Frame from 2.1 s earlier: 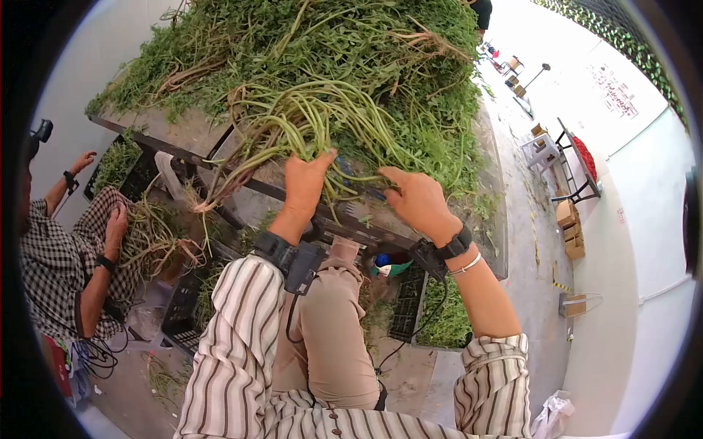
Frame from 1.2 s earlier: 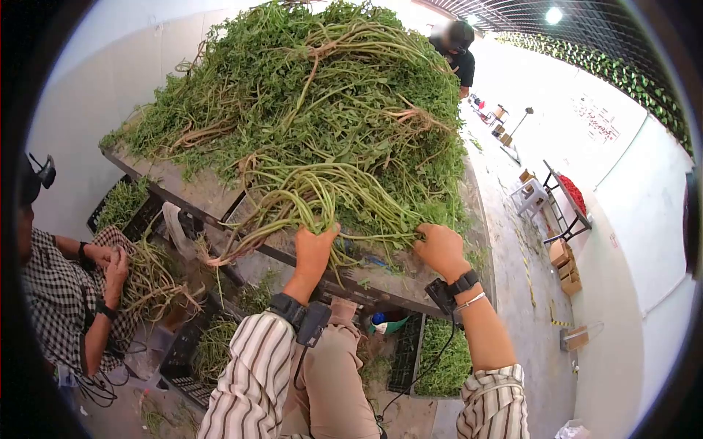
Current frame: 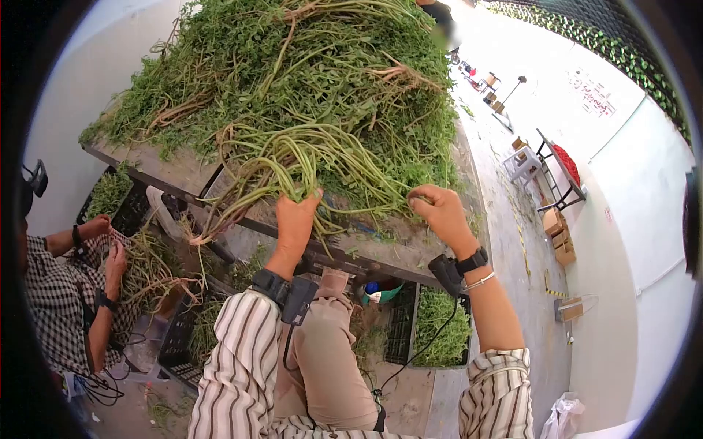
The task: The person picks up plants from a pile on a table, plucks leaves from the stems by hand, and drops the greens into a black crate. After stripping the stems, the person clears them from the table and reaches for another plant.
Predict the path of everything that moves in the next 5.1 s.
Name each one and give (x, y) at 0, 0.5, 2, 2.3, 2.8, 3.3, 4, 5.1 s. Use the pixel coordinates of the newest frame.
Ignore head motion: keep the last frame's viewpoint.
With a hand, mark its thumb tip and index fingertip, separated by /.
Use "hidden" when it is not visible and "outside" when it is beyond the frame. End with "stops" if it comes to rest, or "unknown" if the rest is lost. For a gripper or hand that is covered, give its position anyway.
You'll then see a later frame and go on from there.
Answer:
long-stemmed leafy plant with roots: (302, 165) (304, 165) (309, 164) (314, 164) (322, 169) (313, 166) (315, 167) (328, 169)
small handful of plucked leaves: hidden hidden hidden (457, 207) (461, 217) (476, 220) (408, 246) (491, 315)
left hand: (319, 192)/(314, 192) (319, 190)/(311, 191) (319, 191)/(309, 190) (319, 189)/(310, 192) (318, 190)/(310, 192) (317, 190)/(310, 190) (317, 188)/(309, 189) (311, 183)/(294, 206)
right hand: (414, 206)/(411, 196) (394, 214)/(395, 210) (419, 190)/(420, 195) (462, 193)/(464, 199) (472, 200)/(471, 201) (488, 204)/(488, 205) (413, 252)/(414, 244) (490, 313)/(493, 310)

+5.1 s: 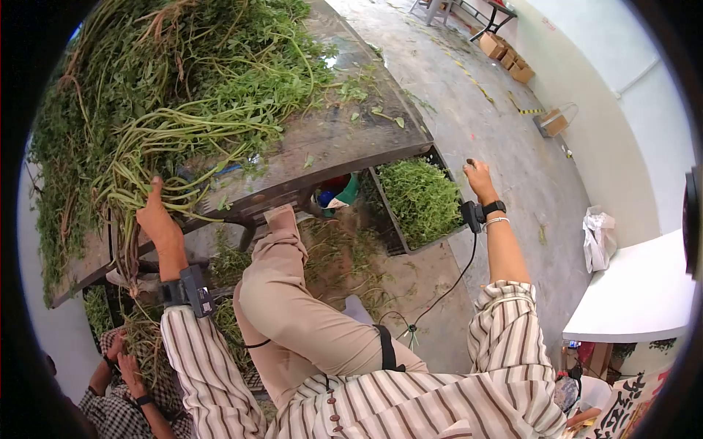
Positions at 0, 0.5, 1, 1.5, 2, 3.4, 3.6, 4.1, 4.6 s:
long-stemmed leafy plant with roots: (159, 148) (159, 148) (161, 152) (137, 170) (131, 174) (126, 172) (127, 170) (125, 176) (134, 169)
small handful of plucked leaves: (468, 168) (449, 200) (431, 219) hidden hidden hidden hidden hidden hidden
left hand: (153, 175)/(156, 208) (153, 177)/(163, 195) (139, 189)/(142, 188) (115, 206)/(113, 211) (114, 210)/(114, 214) (158, 178)/(156, 184) (157, 177)/(162, 187) (156, 183)/(158, 184) (160, 180)/(159, 181)
right hand: (464, 166)/(467, 160) (444, 200)/(449, 191) (426, 220)/(446, 222) (412, 198)/(430, 196) (414, 203)/(427, 189) (215, 145)/(216, 139) (203, 119)/(207, 113) (200, 128)/(203, 119) (244, 141)/(241, 127)

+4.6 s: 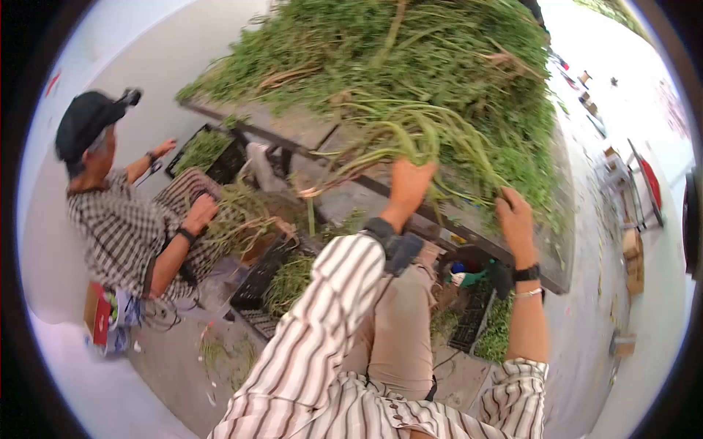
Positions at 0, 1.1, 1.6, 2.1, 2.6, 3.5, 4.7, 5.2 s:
right hand: (501, 200)/(501, 189) (505, 192)/(501, 189) (518, 191)/(511, 184) (514, 181)/(511, 177) (477, 183)/(475, 183) (468, 180)/(464, 174) (462, 189)/(467, 192) (480, 180)/(479, 181)

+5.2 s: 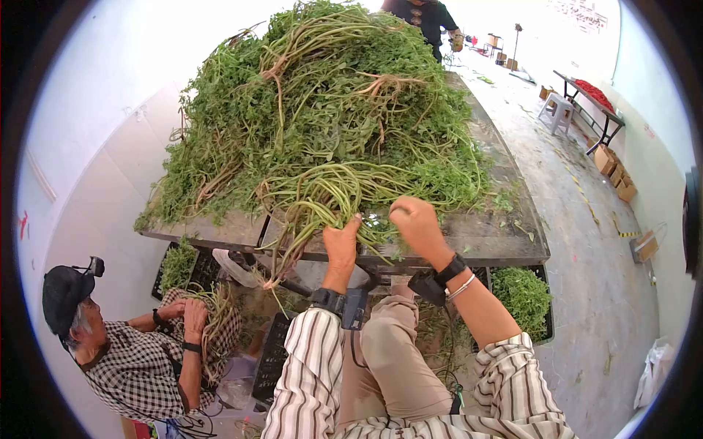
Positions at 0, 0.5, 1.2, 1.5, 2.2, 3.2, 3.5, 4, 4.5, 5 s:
right hand: (396, 213)/(396, 214) (379, 225)/(377, 218) (378, 220)/(376, 217) (416, 190)/(414, 186) (408, 194)/(410, 186) (389, 229)/(388, 224) (412, 215)/(411, 204) (398, 224)/(397, 208) (398, 217)/(403, 215) (394, 208)/(397, 210)

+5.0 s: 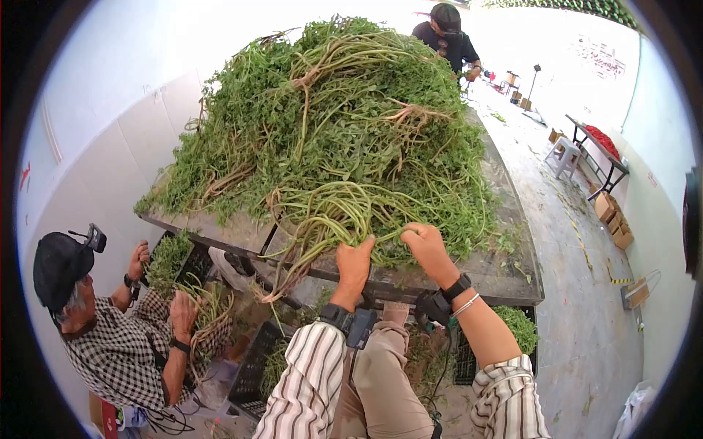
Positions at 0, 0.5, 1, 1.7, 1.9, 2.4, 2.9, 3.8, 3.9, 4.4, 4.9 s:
handful of plucked leafy sprigs: hidden hidden (421, 238) (486, 215) (464, 232) (428, 248) (437, 253) (403, 248) (403, 249) (411, 255) (430, 248)
right hand: (405, 238)/(408, 240) (404, 233)/(410, 235) (420, 224)/(420, 228) (495, 193)/(488, 195) (474, 196)/(469, 202) (424, 229)/(426, 219) (434, 228)/(433, 218) (394, 228)/(395, 214) (396, 228)/(397, 216) (404, 230)/(400, 219) (422, 216)/(418, 221)

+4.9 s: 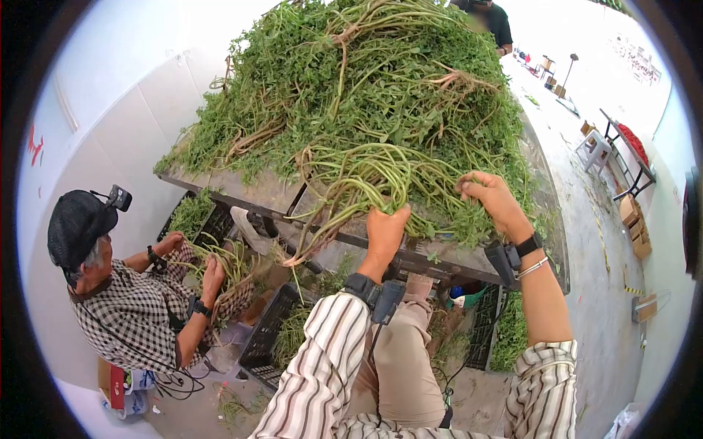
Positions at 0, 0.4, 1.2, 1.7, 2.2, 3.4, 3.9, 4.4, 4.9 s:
long-stemmed leafy plant with roots: (380, 180) (383, 179) (385, 179) (386, 181) (390, 179) (401, 178) (399, 179) (395, 172) (387, 178)
handful of plucked leafy sprigs: (470, 222) (458, 234) (473, 227) (478, 249) (479, 233) (502, 381) (532, 353) hidden hidden
left hand: (407, 206)/(401, 203) (407, 205)/(403, 201) (407, 205)/(402, 204) (407, 206)/(402, 206) (407, 205)/(402, 200) (399, 198)/(391, 207) (396, 198)/(389, 205) (399, 200)/(386, 212) (404, 207)/(397, 212)
right hand: (464, 187)/(460, 192) (445, 208)/(444, 198) (463, 191)/(454, 199) (464, 225)/(460, 229) (487, 208)/(491, 219) (518, 371)/(515, 370) (547, 347)/(549, 347) (514, 368)/(511, 368) (525, 328)/(520, 333)

